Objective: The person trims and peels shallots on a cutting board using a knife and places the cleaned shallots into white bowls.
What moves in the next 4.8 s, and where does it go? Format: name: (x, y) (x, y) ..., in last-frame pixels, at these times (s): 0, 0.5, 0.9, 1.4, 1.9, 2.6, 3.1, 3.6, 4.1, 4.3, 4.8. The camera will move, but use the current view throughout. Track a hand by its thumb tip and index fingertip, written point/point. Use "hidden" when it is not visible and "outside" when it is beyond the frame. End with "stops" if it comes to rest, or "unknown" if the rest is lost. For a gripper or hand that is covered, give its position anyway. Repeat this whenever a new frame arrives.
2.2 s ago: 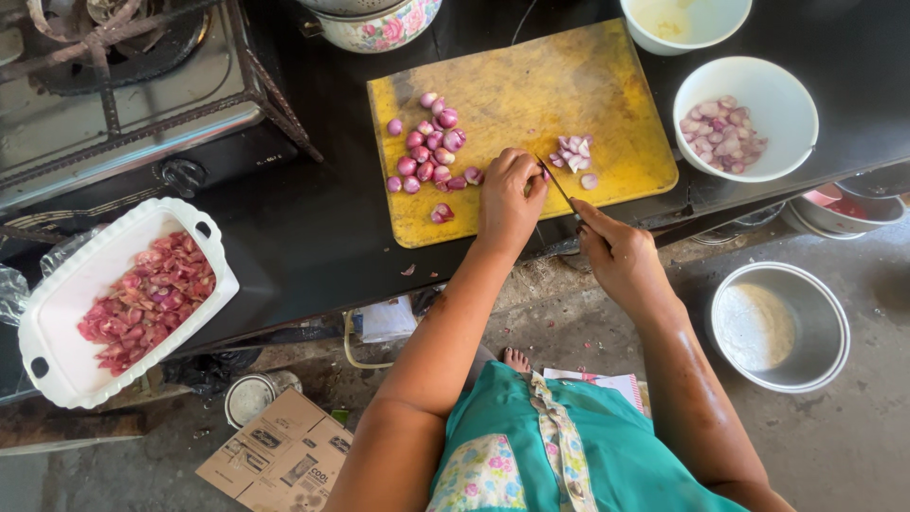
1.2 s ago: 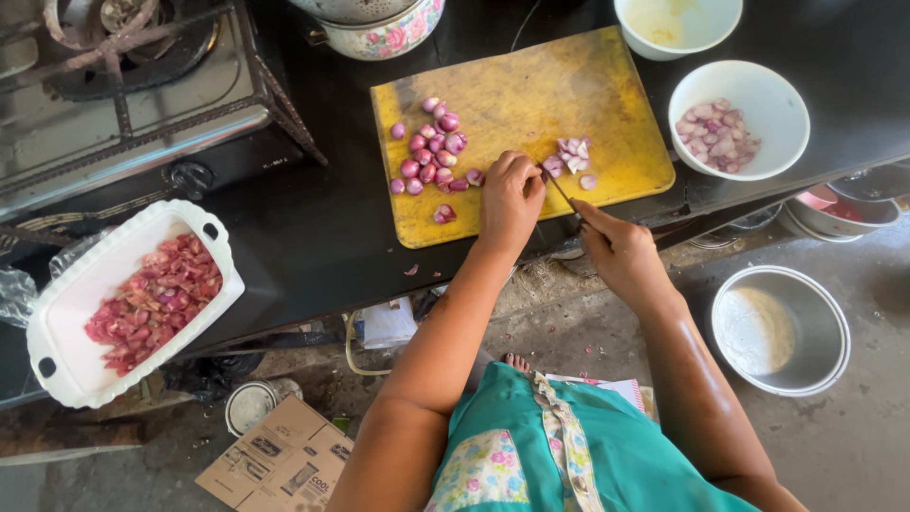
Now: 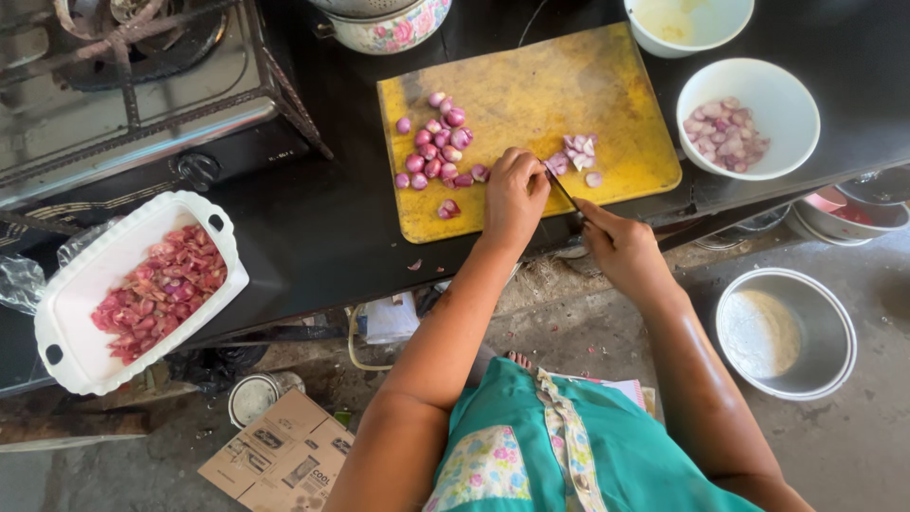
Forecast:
right hand: (590, 230)/(580, 203) (595, 231)/(583, 201) (584, 221)/(573, 194) (574, 213)/(564, 194) (593, 223)/(586, 195) (585, 224)/(576, 197) (584, 229)/(573, 204) (589, 227)/(581, 200) (588, 230)/(579, 200) (581, 221)/(571, 194) (590, 230)/(578, 206)

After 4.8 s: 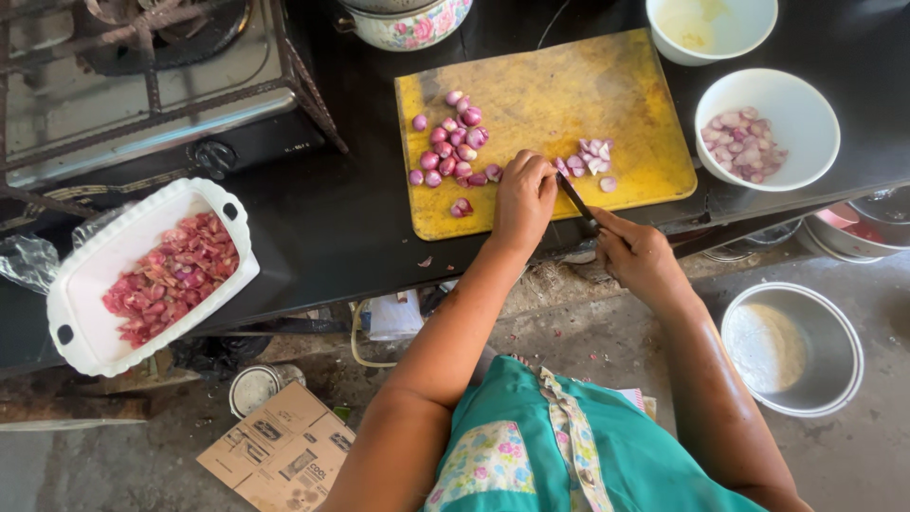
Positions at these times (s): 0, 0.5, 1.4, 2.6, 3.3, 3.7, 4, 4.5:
small kitchen knife: (582, 206) (583, 198) (571, 200) (602, 188) (640, 187) (636, 192) (639, 176) (620, 178)
left hand: (550, 174)/(548, 173) (549, 176)/(549, 172) (546, 174)/(545, 173) (559, 189)/(602, 166) (557, 192)/(585, 141) (548, 180)/(547, 123) (575, 195)/(548, 134) (597, 184)/(569, 129)
right hand: (602, 235)/(591, 211) (601, 228)/(590, 203) (584, 221)/(573, 202) (606, 212)/(610, 178) (653, 231)/(661, 192) (646, 220)/(653, 190) (650, 203)/(652, 177) (635, 211)/(630, 188)

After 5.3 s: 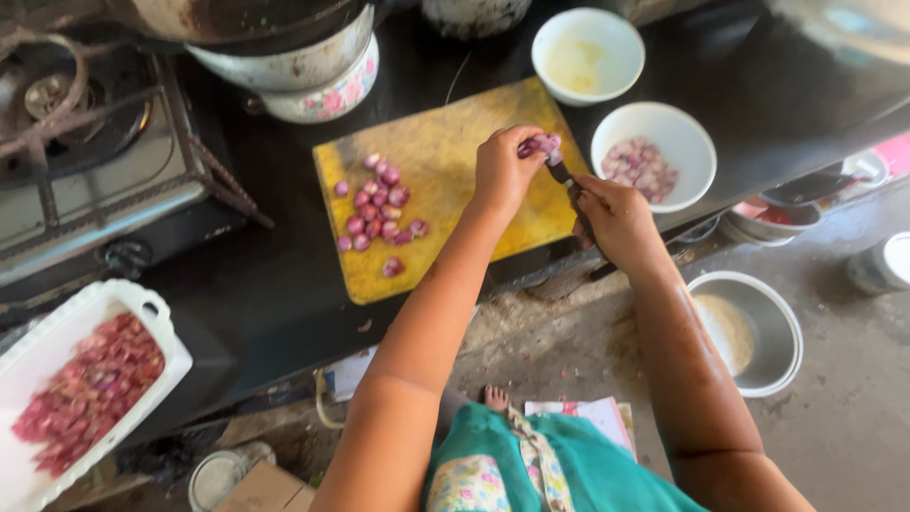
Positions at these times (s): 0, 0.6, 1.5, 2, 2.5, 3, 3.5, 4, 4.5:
small kitchen knife: (563, 175) (643, 104) (578, 184) (535, 202) (552, 187) (640, 90) (636, 52) (600, 105) (507, 147)
handful of shallot slices: (540, 146) (581, 74) stops
left hand: (545, 151)/(542, 131) (584, 87)/(584, 64) (515, 177)/(527, 158) (506, 192)/(510, 180) (527, 167)/(530, 155) (610, 63)/(628, 46) (614, 91)/(632, 23) (533, 122)/(536, 87) (157, 326)/(154, 314)
right hand: (582, 194)/(571, 179) (638, 114)/(643, 89) (590, 217)/(593, 191) (553, 231)/(550, 212) (569, 213)/(561, 197) (645, 112)/(650, 84) (652, 82)/(642, 81) (596, 150)/(593, 125) (513, 189)/(509, 172)

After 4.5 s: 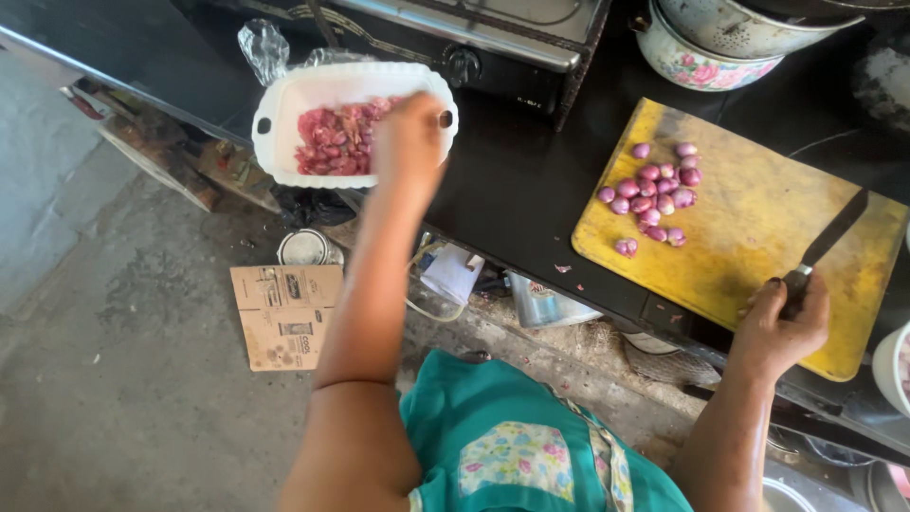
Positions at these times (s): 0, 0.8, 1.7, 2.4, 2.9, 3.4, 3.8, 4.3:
small kitchen knife: (818, 250) (473, 135) (375, 106) (346, 117) (401, 103) (609, 178) (712, 245) (728, 280)
small purple shallot: hidden hidden (349, 135) (372, 135) (389, 134) (600, 187) (706, 254) (724, 279)
left hand: (434, 122)/(441, 112) (350, 144)/(365, 138) (354, 135)/(354, 124) (339, 150)/(339, 142) (384, 136)/(386, 117) (592, 193)/(600, 167) (692, 249)/(702, 244) (712, 284)/(723, 274)
right hand: (776, 287)/(790, 270) (491, 177)/(486, 135) (384, 139)/(379, 111) (366, 143)/(364, 124) (403, 139)/(402, 109) (616, 231)/(624, 179) (708, 301)/(736, 254) (725, 332)/(753, 286)

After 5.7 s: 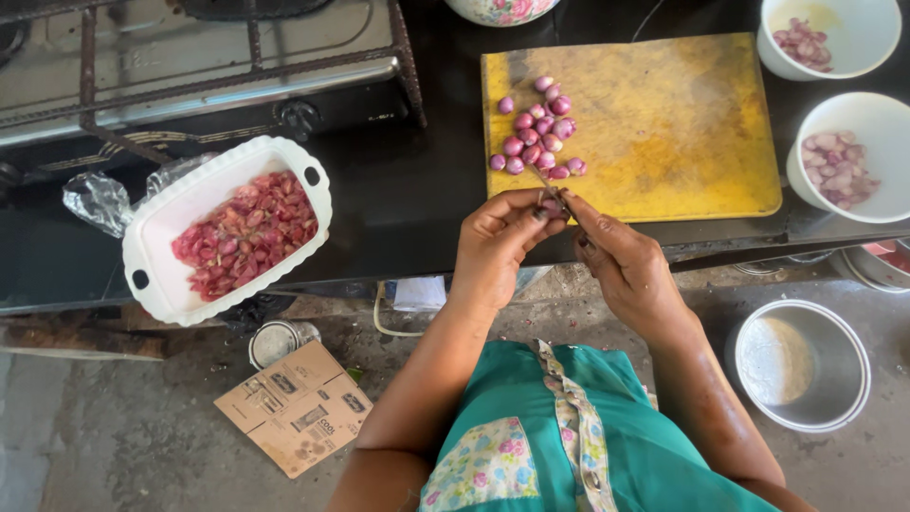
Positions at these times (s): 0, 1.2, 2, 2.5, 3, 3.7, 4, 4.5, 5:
small kitchen knife: (555, 195) (518, 222) (531, 214) (533, 210) (531, 228) (521, 215) (511, 224) (505, 217) (492, 224)
small purple shallot: (550, 205) (481, 202) (511, 211) (515, 211) (513, 220) (497, 220) (493, 220) (487, 220) (470, 221)
left hand: (540, 214)/(546, 199) (479, 207)/(477, 188) (502, 218)/(507, 195) (502, 219)/(513, 196) (503, 224)/(504, 203) (490, 225)/(497, 202) (487, 225)/(493, 199) (481, 220)/(481, 206) (472, 226)/(466, 208)
right hand: (583, 247)/(570, 196) (534, 245)/(520, 196) (548, 245)/(531, 201) (554, 245)/(536, 202) (551, 253)/(533, 201) (541, 248)/(523, 203) (529, 252)/(510, 207) (521, 244)/(504, 207) (505, 246)/(486, 207)

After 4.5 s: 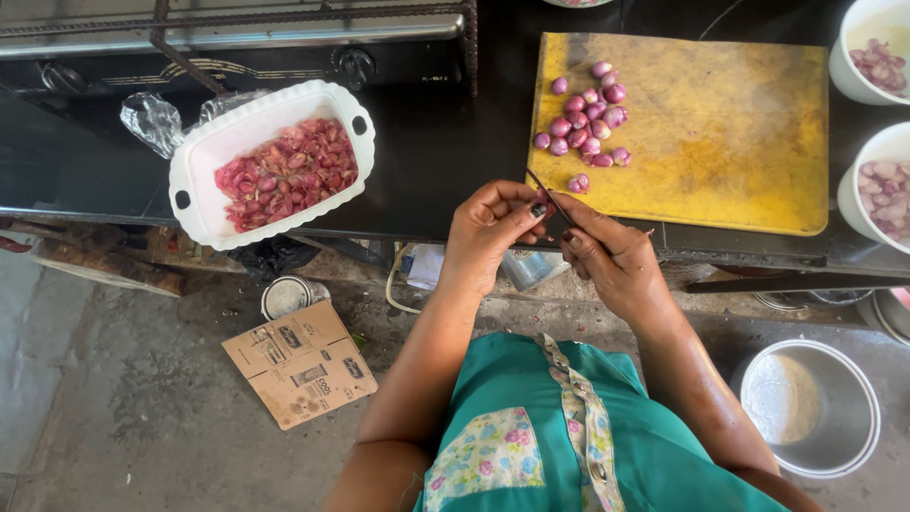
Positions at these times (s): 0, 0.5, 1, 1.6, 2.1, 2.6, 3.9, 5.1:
small kitchen knife: (557, 208) (544, 212) (523, 205) (537, 203) (588, 199) (756, 215) (437, 165) (460, 145)
small purple shallot: (543, 206) (528, 204) (514, 201) (490, 191) (540, 182) (732, 172) (680, 167) (680, 167)
left hand: (533, 207)/(534, 193) (523, 211)/(519, 192) (509, 204)/(516, 189) (489, 193)/(492, 177) (534, 184)/(534, 170) (723, 179)/(724, 171) (310, 164)/(306, 149) (417, 144)/(419, 135)
right hand: (570, 237)/(558, 197) (554, 236)/(541, 194) (543, 235)/(528, 190) (545, 213)/(536, 192) (566, 226)/(578, 194) (736, 250)/(757, 212) (465, 194)/(438, 149) (462, 186)/(448, 152)

